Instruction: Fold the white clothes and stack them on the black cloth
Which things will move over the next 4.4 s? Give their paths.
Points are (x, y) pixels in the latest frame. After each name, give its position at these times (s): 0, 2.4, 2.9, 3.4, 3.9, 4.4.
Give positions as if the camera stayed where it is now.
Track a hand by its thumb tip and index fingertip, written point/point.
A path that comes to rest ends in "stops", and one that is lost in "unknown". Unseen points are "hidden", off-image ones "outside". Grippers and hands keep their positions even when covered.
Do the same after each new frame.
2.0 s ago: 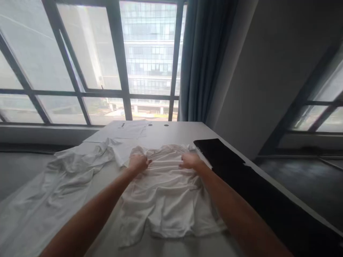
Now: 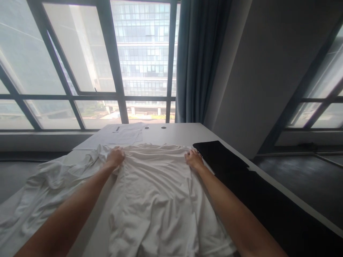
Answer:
white T-shirt: (158, 193) hidden (166, 194) (163, 202) stops
right hand: (186, 155)/(188, 151) (179, 166)/(179, 167) (178, 168)/(179, 169) (178, 169)/(178, 170) (177, 177)/(177, 171) (178, 183)/(178, 176)

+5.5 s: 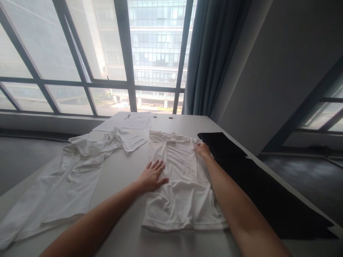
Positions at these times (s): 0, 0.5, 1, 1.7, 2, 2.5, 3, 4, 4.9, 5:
white T-shirt: (180, 178) hidden hidden (171, 175) (171, 175) (172, 175) (172, 176) (174, 176) (174, 167) (173, 162)
left hand: (168, 180)/(167, 165) (163, 167)/(164, 165) (162, 166)/(164, 165) (158, 159)/(162, 162) (158, 159)/(160, 162) (160, 163)/(162, 163) (160, 164)/(162, 165) (159, 165)/(163, 165) (164, 172)/(166, 165) (164, 173)/(166, 166)

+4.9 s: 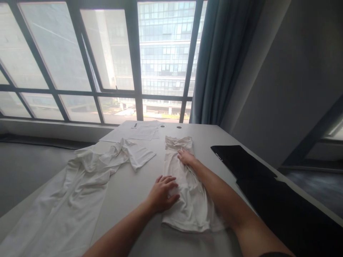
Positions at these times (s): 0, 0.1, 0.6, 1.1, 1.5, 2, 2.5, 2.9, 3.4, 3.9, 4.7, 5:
white T-shirt: (186, 184) (184, 178) (185, 171) (188, 173) (189, 176) (184, 173) (183, 173) (184, 174) (184, 175) (187, 176) (190, 181) (186, 177)
left hand: (179, 197)/(180, 187) (179, 198)/(180, 188) (183, 208)/(181, 201) (172, 193)/(175, 194) (178, 204)/(176, 202) (179, 202)/(179, 203) (182, 212)/(178, 210) (174, 211)/(177, 203) (174, 196)/(172, 201) (176, 197)/(170, 204) (178, 161)/(175, 168) (173, 153)/(172, 156)
right hand: (178, 156)/(178, 152) (178, 153)/(178, 149) (190, 155)/(193, 155) (212, 191)/(213, 187) (216, 192)/(210, 182) (188, 204)/(188, 197) (190, 200)/(186, 188) (209, 221)/(194, 199) (205, 210)/(202, 202) (212, 204)/(207, 203) (203, 168)/(200, 165) (197, 160)/(198, 154)

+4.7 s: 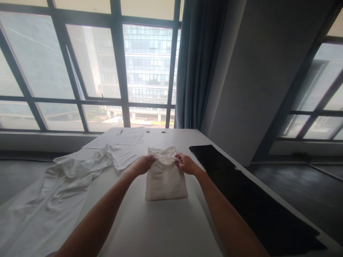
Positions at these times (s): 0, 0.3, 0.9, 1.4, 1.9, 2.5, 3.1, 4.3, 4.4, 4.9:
white T-shirt: (165, 175) (165, 174) (164, 174) (164, 172) (163, 171) (163, 172) (163, 167) (163, 182) (165, 188) (161, 184)
left hand: (155, 158)/(153, 165) (153, 153)/(153, 157) (150, 161)/(151, 161) (167, 174)/(167, 167) (159, 171)/(155, 164) (157, 179)/(154, 169) (154, 181)/(155, 181) (151, 190)/(149, 184) (151, 186)/(149, 181) (147, 166)/(146, 166)
right hand: (176, 163)/(174, 161) (174, 158)/(175, 153) (176, 159)/(175, 158) (167, 167)/(166, 162) (168, 169)/(172, 162) (171, 172)/(172, 166) (177, 184)/(175, 183) (179, 184)/(178, 177) (179, 181)/(177, 175) (171, 166)/(172, 162)

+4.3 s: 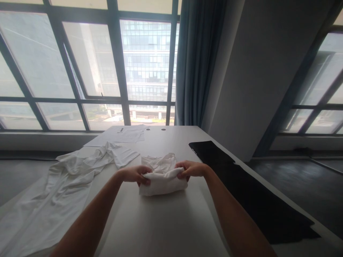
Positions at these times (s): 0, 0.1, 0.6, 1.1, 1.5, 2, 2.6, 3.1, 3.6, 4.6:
white T-shirt: (162, 177) (164, 182) (161, 179) (160, 181) (161, 179) (160, 183) (161, 182) (160, 178) (160, 177) (199, 145)
left hand: (150, 185)/(149, 179) (150, 180)/(148, 176) (146, 163)/(146, 163) (144, 165)/(144, 163) (161, 176)/(162, 168) (152, 174)/(148, 167) (161, 181)/(158, 172) (153, 174)/(148, 168) (152, 172)/(150, 166) (157, 176)/(155, 171)
right hand: (178, 178)/(176, 172) (177, 175)/(176, 170) (171, 161)/(171, 158) (172, 164)/(171, 160) (161, 167)/(161, 162) (165, 171)/(171, 163) (164, 175)/(169, 167) (168, 171)/(175, 174) (171, 172)/(175, 166) (208, 139)/(209, 134)

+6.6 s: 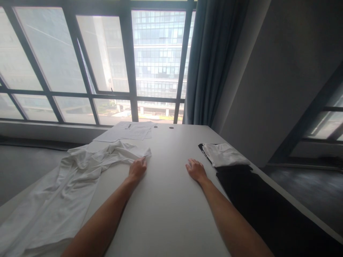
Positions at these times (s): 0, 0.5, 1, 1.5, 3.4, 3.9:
white T-shirt: (78, 182) (102, 188) (122, 187) (128, 185) (159, 202) (150, 177)
left hand: (146, 162)/(146, 158) (168, 174)/(170, 171) (149, 181)/(153, 168) (136, 166)/(141, 164) unknown
right hand: (187, 165)/(188, 159) (184, 167)/(182, 168) (181, 164)/(178, 161) (178, 171)/(179, 172) (230, 154)/(228, 151) (175, 149)/(177, 144)

